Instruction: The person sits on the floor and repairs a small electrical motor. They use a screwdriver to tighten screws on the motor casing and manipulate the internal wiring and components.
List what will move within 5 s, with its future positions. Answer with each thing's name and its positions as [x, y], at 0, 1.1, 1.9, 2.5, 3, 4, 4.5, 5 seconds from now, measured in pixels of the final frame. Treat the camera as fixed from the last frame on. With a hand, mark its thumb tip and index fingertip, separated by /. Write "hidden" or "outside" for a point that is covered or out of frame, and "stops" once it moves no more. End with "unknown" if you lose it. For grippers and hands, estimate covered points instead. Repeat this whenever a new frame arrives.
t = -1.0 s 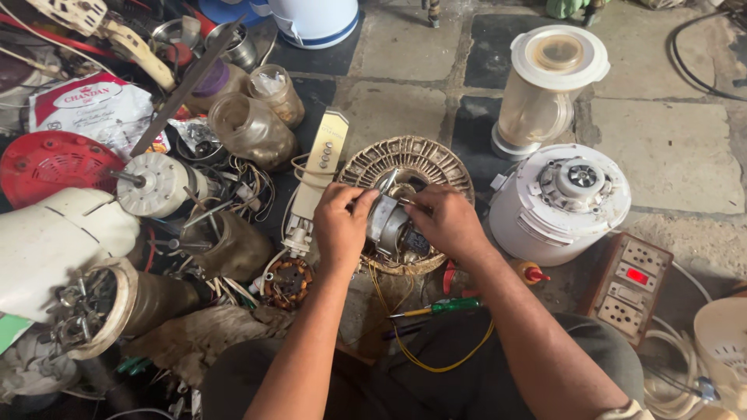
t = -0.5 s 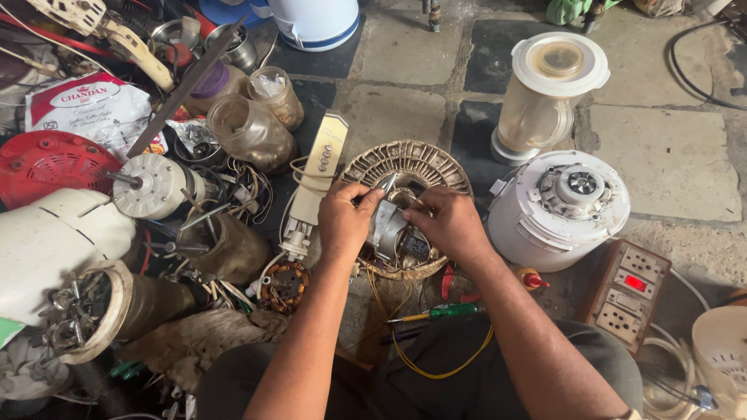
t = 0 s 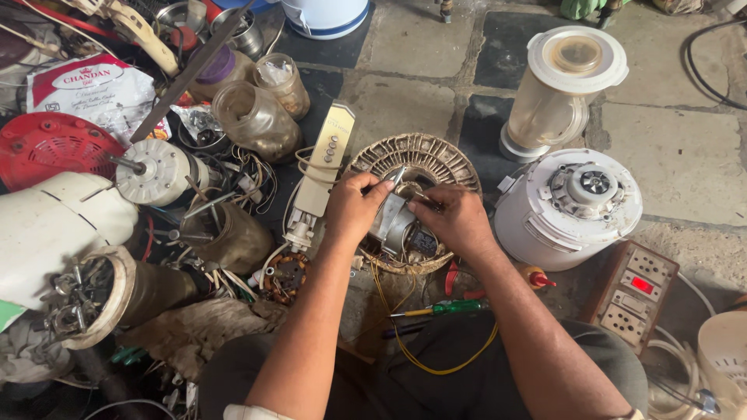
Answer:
thin yellow screwdriver: hidden [451, 194] [438, 219] [437, 219] [434, 218] stops
left hand: [391, 184]/[378, 189] [384, 200]/[382, 190] [378, 186]/[383, 190] [382, 193]/[382, 190] [383, 192]/[382, 189] [381, 194]/[381, 192] stops
right hand: [413, 208]/[422, 196] [450, 208]/[446, 191] [436, 229]/[429, 207] [435, 234]/[426, 207] [434, 230]/[426, 207] [431, 224]/[432, 208] stops

